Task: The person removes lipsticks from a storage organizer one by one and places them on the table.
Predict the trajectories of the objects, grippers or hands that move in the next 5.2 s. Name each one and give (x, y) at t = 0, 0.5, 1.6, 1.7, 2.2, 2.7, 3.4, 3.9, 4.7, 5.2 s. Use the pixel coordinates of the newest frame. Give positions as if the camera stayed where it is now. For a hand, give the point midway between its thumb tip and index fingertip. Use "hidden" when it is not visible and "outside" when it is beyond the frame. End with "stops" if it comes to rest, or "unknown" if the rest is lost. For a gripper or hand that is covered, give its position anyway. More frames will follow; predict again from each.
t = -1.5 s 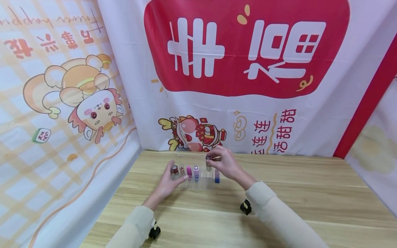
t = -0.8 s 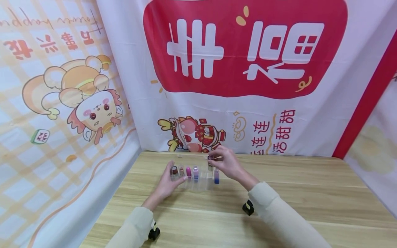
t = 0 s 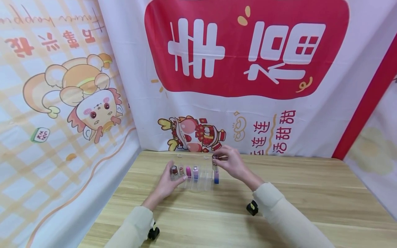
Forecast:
dark red lipstick with clear cap: (215, 163) (218, 163) (224, 166) (225, 167) (225, 170) (225, 175) (224, 177) stops
right hand: (210, 158) (213, 158) (219, 161) (220, 162) (220, 166) (220, 171) (220, 173) (220, 173) (221, 172) (223, 171)

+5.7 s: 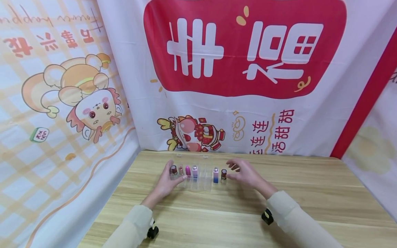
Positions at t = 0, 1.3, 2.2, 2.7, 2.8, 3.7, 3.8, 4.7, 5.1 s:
right hand: (223, 170) (215, 167) (207, 165) (201, 165) (201, 165) (196, 166) (195, 166) (192, 168) (191, 170)

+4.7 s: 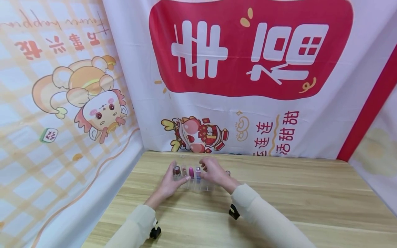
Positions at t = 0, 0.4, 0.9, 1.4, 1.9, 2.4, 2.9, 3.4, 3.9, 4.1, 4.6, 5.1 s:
pink and blue gradient lipstick: (198, 175) (198, 175) (198, 176) (198, 177) (197, 174) (197, 172) (199, 170) (199, 169) (202, 168) (203, 167) (205, 167) (206, 166)
right hand: (196, 169) (195, 170) (194, 172) (193, 172) (192, 170) (192, 168) (193, 163) (194, 163) (196, 163) (198, 162) (200, 162) (202, 161)

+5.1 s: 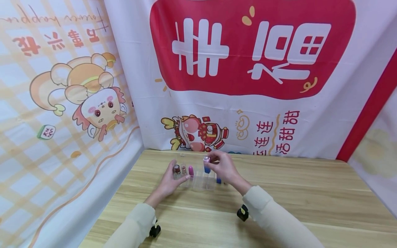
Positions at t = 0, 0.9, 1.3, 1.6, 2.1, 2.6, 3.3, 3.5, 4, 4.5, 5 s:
pink and blue gradient lipstick: (207, 165) (211, 165) (212, 164) (213, 165) (215, 165) (220, 163) (225, 163) (226, 163) (228, 163) (231, 164) (235, 164)
right hand: (202, 160) (206, 160) (207, 160) (209, 159) (210, 160) (215, 159) (220, 159) (221, 159) (223, 159) (226, 160) (230, 161)

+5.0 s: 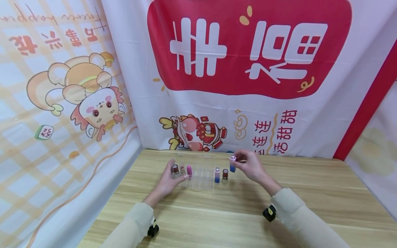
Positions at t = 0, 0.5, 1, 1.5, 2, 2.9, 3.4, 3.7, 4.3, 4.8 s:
pink and blue gradient lipstick: (233, 164) (235, 166) (235, 170) (235, 172) (234, 175) stops
right hand: (228, 161) (230, 162) (230, 165) (231, 168) (230, 170) (230, 172) (231, 172) (234, 171) (237, 170) (241, 170)

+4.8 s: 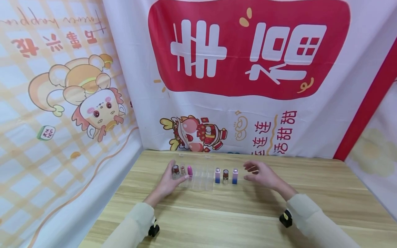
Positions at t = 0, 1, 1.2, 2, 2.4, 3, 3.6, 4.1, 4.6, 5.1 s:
right hand: (241, 171) (239, 174) (238, 174) (230, 175) (224, 174) (215, 172) (206, 169) (199, 167) (194, 164) unknown

